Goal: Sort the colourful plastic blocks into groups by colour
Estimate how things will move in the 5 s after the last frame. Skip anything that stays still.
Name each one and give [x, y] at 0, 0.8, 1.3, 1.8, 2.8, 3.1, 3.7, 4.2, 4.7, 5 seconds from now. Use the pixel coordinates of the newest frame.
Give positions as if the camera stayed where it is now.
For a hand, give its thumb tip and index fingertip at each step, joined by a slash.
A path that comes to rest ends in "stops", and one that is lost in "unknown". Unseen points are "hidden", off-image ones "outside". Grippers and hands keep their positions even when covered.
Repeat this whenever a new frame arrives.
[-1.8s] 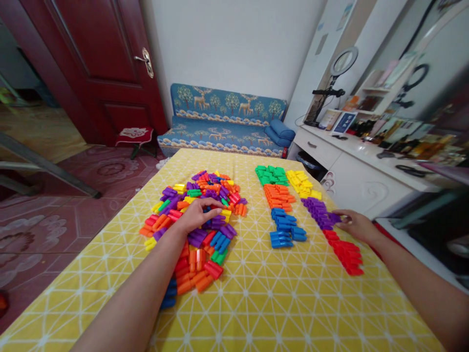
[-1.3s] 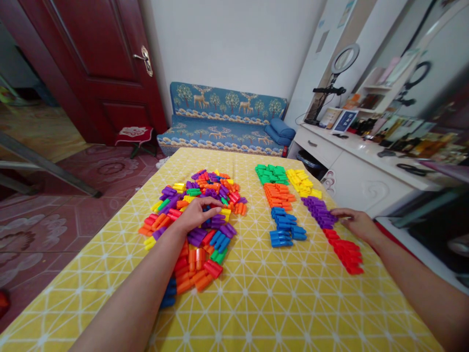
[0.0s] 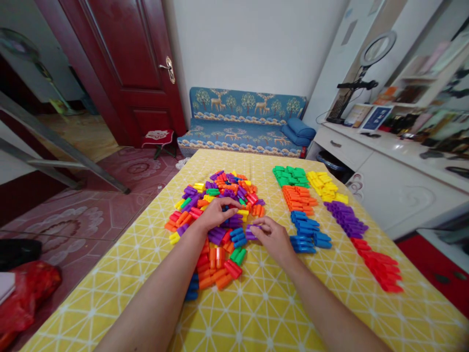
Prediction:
purple plastic block: [251, 233] [322, 210] [381, 226] [378, 225] [365, 226] [362, 228] hidden hidden hidden hidden
orange plastic block: [259, 210] [259, 210] [259, 210] [259, 210] [259, 210] [259, 210] [259, 210] [253, 215] [258, 224] [258, 224]
right hand: [252, 229]/[251, 226] [318, 217]/[319, 206] [382, 232]/[378, 224] [380, 233]/[377, 223] [369, 225]/[366, 220] [367, 236]/[364, 221] [322, 221]/[314, 214] [254, 222]/[251, 210] [263, 225]/[257, 214] [257, 231]/[254, 220]

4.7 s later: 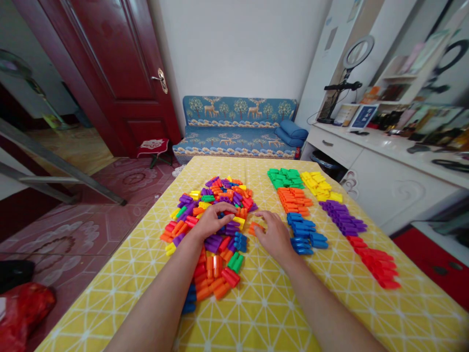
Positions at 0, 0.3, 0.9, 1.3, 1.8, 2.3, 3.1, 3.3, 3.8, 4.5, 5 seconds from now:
orange plastic block: [255, 229] [255, 228] [308, 206] [304, 206] hidden hidden hidden hidden hidden hidden hidden
blue plastic block: [243, 242] [243, 242] [243, 242] [243, 242] [243, 242] [242, 243] [249, 233] [248, 232] [247, 231] [296, 234] [317, 218]
blue plastic block: [237, 241] [237, 241] [237, 241] [237, 241] [237, 241] [236, 242] [247, 241] [245, 233] [243, 232] [248, 231] [248, 231]
left hand: [235, 215]/[238, 214] [236, 216]/[238, 214] [234, 214]/[237, 213] [235, 215]/[237, 213] [235, 213]/[237, 213] [195, 177]/[210, 183] [237, 222]/[242, 208] [239, 214]/[239, 202] stops
right hand: [260, 229]/[253, 219] [254, 235]/[250, 225] [308, 210]/[308, 203] [305, 212]/[304, 205] [262, 224]/[260, 214] [236, 249]/[238, 231] [249, 235]/[254, 243] [247, 235]/[251, 231] [251, 235]/[242, 230] [301, 255]/[288, 249] [317, 227]/[311, 213]

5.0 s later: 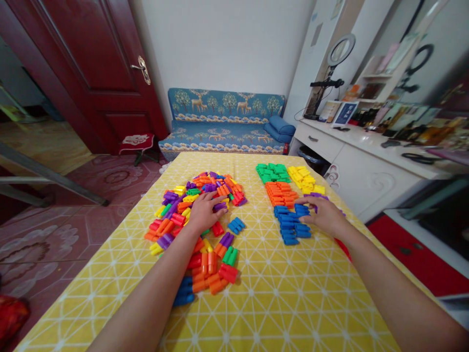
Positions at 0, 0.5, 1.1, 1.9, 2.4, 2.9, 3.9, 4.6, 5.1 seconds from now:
blue plastic block: [236, 226] [236, 226] [236, 226] [239, 229] [295, 233] [294, 235] stops
purple plastic block: [226, 240] [226, 240] [226, 240] [226, 240] [226, 240] [226, 240] [231, 229] [241, 222] [238, 224]
left hand: [226, 208]/[227, 197] [226, 209]/[226, 197] [226, 209]/[226, 197] [225, 208]/[225, 197] [225, 209]/[225, 198] [225, 209]/[226, 197] [224, 203]/[225, 196] [217, 203]/[221, 198] [217, 206]/[219, 197]
right hand: [301, 218]/[297, 205] [299, 220]/[292, 207] [298, 216]/[293, 207] [242, 232]/[238, 223] [297, 238]/[286, 227] [298, 240]/[287, 230] [231, 232]/[226, 225] [239, 222]/[236, 219] [237, 228]/[233, 222]

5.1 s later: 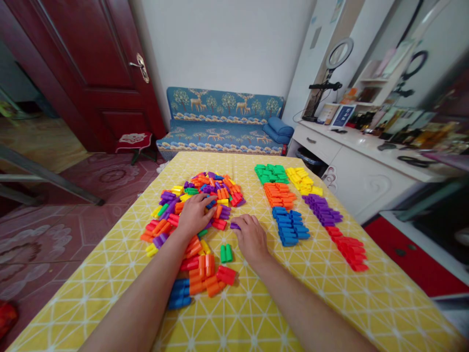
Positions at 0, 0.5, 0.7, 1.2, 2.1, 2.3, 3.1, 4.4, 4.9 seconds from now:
purple plastic block: [236, 226] [327, 196] [342, 204] [333, 206] hidden hidden hidden hidden hidden
purple plastic block: [225, 212] [225, 212] [225, 212] [225, 212] [225, 212] [225, 212] [223, 214] hidden [332, 203]
right hand: [235, 230]/[230, 223] [325, 202]/[326, 194] [340, 207]/[341, 201] [336, 211]/[331, 204] [330, 203]/[325, 199] [307, 202]/[302, 200] [223, 219]/[222, 207] unknown

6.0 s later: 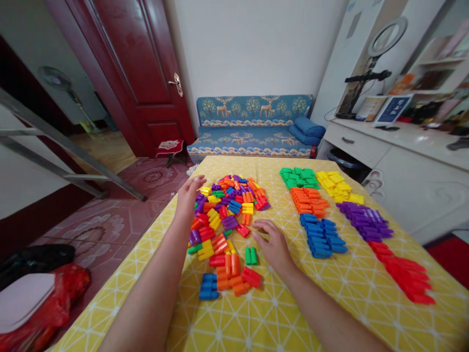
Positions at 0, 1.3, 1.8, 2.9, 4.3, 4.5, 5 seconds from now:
purple plastic block: hidden [247, 189] [263, 206] hidden [267, 210] stops
orange plastic block: hidden hidden [249, 206] [254, 199] [306, 194] hidden hidden
left hand: [197, 178]/[203, 177] [250, 200]/[251, 185] [246, 199]/[245, 196] [249, 202]/[250, 194] [243, 199]/[249, 194] [244, 199]/[248, 190] [241, 197]/[246, 190]
right hand: [255, 231]/[252, 226] [254, 193]/[254, 185] [255, 209]/[255, 201] [262, 198]/[262, 197] [302, 192]/[298, 183] [283, 194]/[280, 184] [250, 212]/[240, 198]

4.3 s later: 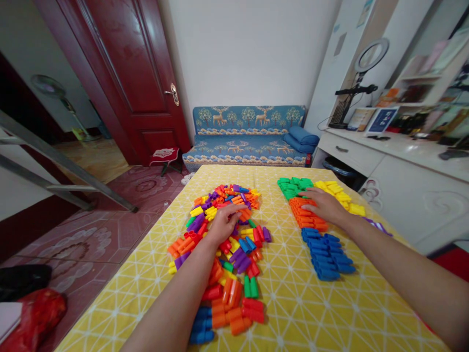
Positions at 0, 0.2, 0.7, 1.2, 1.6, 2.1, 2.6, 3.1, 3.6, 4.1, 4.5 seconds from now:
orange plastic block: [245, 214] [245, 214] [242, 220] [237, 226] [246, 219] [247, 225] [306, 209] [309, 212] hidden hidden hidden
red plastic block: [258, 236] [258, 236] [258, 236] [258, 236] [258, 236] [258, 236] [258, 236] [258, 236] [261, 238] [250, 220] [252, 216]
left hand: [241, 213]/[247, 208] [242, 213]/[246, 203] [239, 211]/[244, 203] [240, 209]/[245, 205] [244, 215]/[246, 208] [245, 217]/[247, 206] [244, 215]/[248, 208] [243, 214]/[247, 209] [241, 210]/[243, 213] [248, 221]/[248, 214] [250, 234]/[252, 212]
right hand: [302, 204]/[298, 194] [283, 207]/[279, 196] [249, 228]/[237, 212] [245, 229]/[235, 223] [248, 223]/[248, 221] [248, 231]/[244, 217] [301, 212]/[302, 205] [309, 215]/[307, 207] [262, 242]/[261, 224] [253, 222]/[254, 214] [254, 223]/[259, 207]

